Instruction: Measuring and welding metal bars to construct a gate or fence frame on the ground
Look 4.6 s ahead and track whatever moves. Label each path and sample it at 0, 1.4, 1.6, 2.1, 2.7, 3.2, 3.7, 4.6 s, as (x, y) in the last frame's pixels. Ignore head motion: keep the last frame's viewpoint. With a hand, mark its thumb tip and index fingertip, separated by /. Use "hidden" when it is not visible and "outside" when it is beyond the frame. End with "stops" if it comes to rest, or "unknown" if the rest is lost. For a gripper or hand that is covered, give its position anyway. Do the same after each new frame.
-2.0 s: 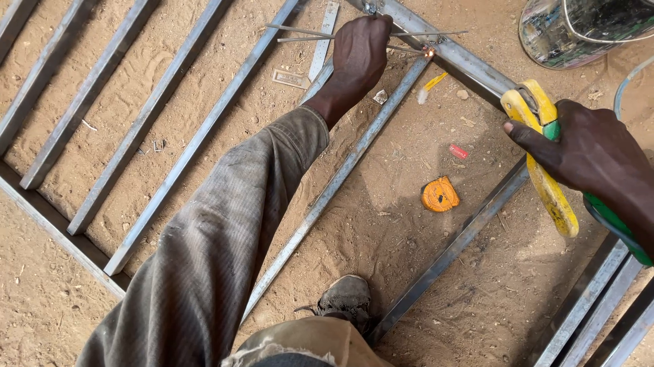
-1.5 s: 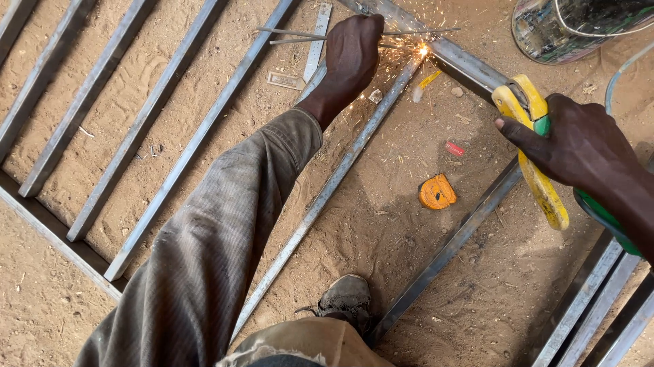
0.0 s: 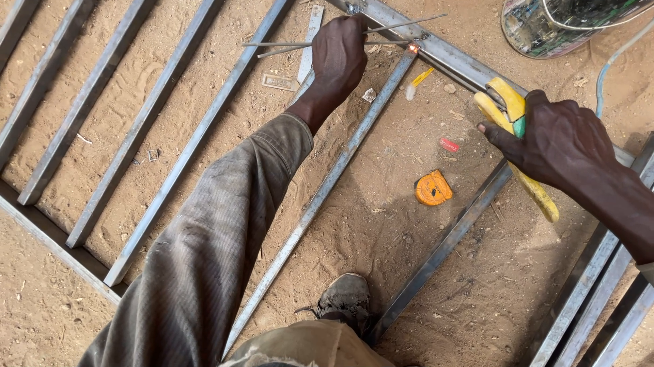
bunch of thin welding rods: (340, 41) (338, 44) (338, 42) (337, 41) (339, 50) (339, 53) (339, 56) (337, 60)
left hand: (356, 31)/(365, 37) (351, 31)/(354, 45) (350, 36)/(353, 46) (346, 33)/(355, 42) (351, 38)/(356, 47) (347, 50)/(354, 54) (348, 49)/(353, 58) (344, 55)/(353, 60)
right hand: (481, 125)/(535, 120) (474, 123)/(525, 114) (474, 121)/(525, 110) (474, 123)/(526, 109) (477, 127)/(529, 115) (483, 126)/(538, 113) (480, 130)/(533, 115) (478, 127)/(529, 114)

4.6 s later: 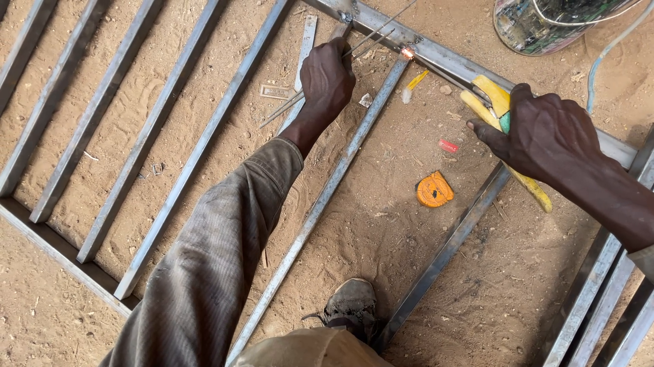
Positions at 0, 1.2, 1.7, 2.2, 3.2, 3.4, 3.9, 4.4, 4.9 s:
yellow and green electrode holder: (505, 127) (502, 124) (513, 125) (557, 130) (605, 80) (633, 59) (560, 78) (469, 67) (422, 80)
bunch of thin welding rods: (332, 67) (333, 72) (340, 77) (342, 105) (336, 144) (343, 144) (344, 141) (344, 156) (336, 171)
left hand: (339, 62)/(348, 67) (348, 59)/(343, 67) (348, 69)/(351, 69) (339, 117)/(344, 99) (358, 148)/(344, 137) (357, 150)/(342, 138) (364, 145)/(347, 131) (369, 158)/(354, 143) (361, 167)/(347, 150)
right hand: (474, 127)/(526, 111) (470, 121)/(522, 107) (477, 122)/(532, 109) (519, 128)/(571, 123) (552, 93)/(584, 72) (577, 71)/(607, 53) (525, 83)/(560, 78) (435, 61)/(472, 53) (386, 76)/(430, 61)

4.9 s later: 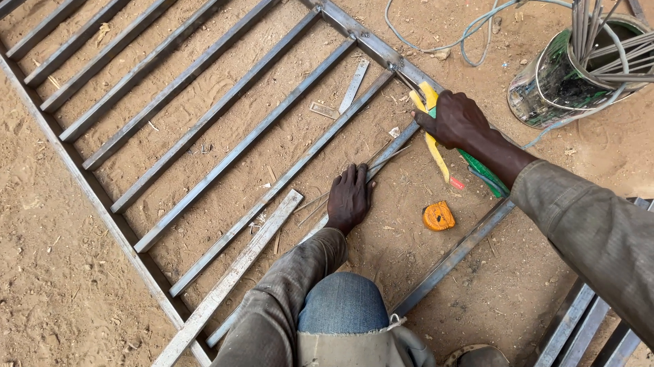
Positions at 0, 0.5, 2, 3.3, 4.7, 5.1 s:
yellow and green electrode holder: (437, 120) (431, 130) (419, 133) (411, 131) outside outside
bunch of thin welding rods: (353, 181) (350, 191) (349, 183) (347, 183) (376, 187) (401, 191)
right hand: (410, 111)/(446, 108) (408, 119)/(439, 115) (405, 127)/(433, 118) (396, 120)/(423, 118) (608, 247)/(630, 230) outside

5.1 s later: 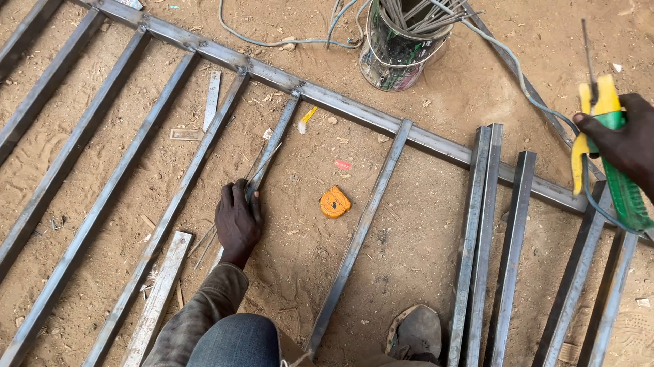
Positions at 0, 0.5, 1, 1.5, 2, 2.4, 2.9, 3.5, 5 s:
yellow and green electrode holder: (607, 127) (498, 125) (472, 126) stops
bunch of thin welding rods: (240, 199) (295, 159) (398, 178) (404, 207) stops
orange tape measure: (334, 202) (334, 202) (334, 202) (342, 199) (397, 218) (398, 189) (425, 196) (444, 187) (429, 193)
square steel bar: (358, 240) (358, 240) (358, 240) (358, 240) (358, 240) (358, 240) (358, 240) (322, 207) (282, 116)
left hand: (256, 192)/(247, 184) (296, 169)/(301, 157) (372, 188)/(367, 170) (353, 209)/(341, 189) (383, 225)/(381, 212) (383, 189)/(377, 184) (296, 149)/(298, 148) (333, 203)/(321, 186) (254, 44)/(246, 58)
right hand: (576, 115)/(601, 113) (505, 104)/(504, 95) (408, 208)/(399, 202) (407, 236)/(428, 209) (396, 219)/(393, 199) (381, 202)/(384, 168) (416, 193)/(407, 183) (430, 172)/(426, 173) (418, 178)/(413, 175)

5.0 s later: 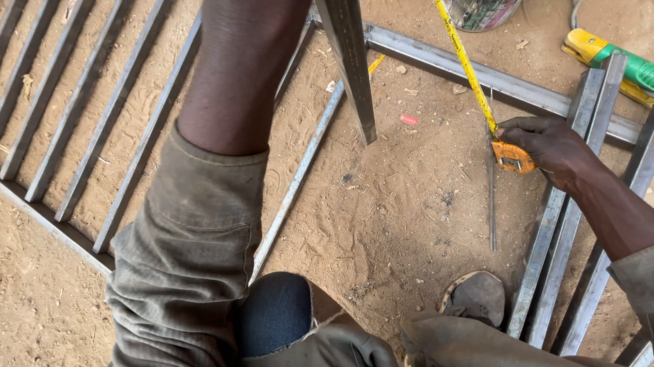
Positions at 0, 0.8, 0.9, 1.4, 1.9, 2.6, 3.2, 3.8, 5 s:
orange tape measure: (513, 155) (505, 153) (498, 145) (470, 119) (464, 106) stops
square steel bar: hidden (342, 185) (345, 185) (361, 183) (357, 181) (360, 182) stops
left hand: outside (354, 186)/(345, 153) (359, 185)/(350, 155) (374, 182)/(365, 158) (372, 183)/(363, 157) (374, 185)/(367, 162) stops
right hand: (502, 137)/(496, 133) (488, 135)/(486, 136) (484, 135)/(482, 132) (458, 115)/(463, 116) (461, 99)/(466, 112) (454, 110)/(458, 110) (454, 108)/(457, 107) (457, 107)/(458, 110) (459, 99)/(462, 108)

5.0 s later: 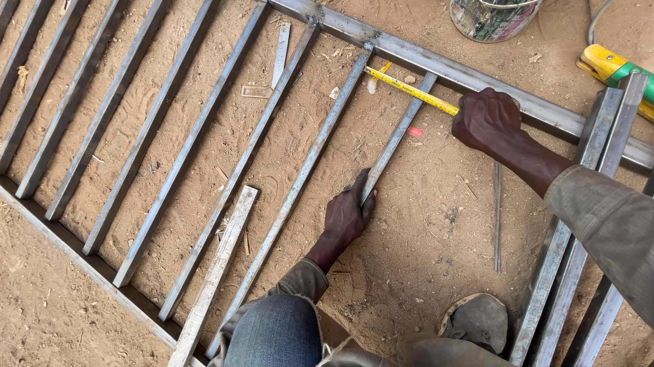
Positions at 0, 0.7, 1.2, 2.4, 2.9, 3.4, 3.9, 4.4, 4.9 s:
yellow and green electrode holder: (625, 77) (625, 77) (625, 77) (642, 82) (615, 89) (581, 97) (535, 108) (569, 148) (590, 84)
orange tape measure: (467, 116) (469, 116) (469, 114) (454, 205) stops
right hand: (467, 105)/(469, 115) (467, 106)/(468, 114) (467, 108)/(472, 114) (608, 52)/(627, 58) unknown

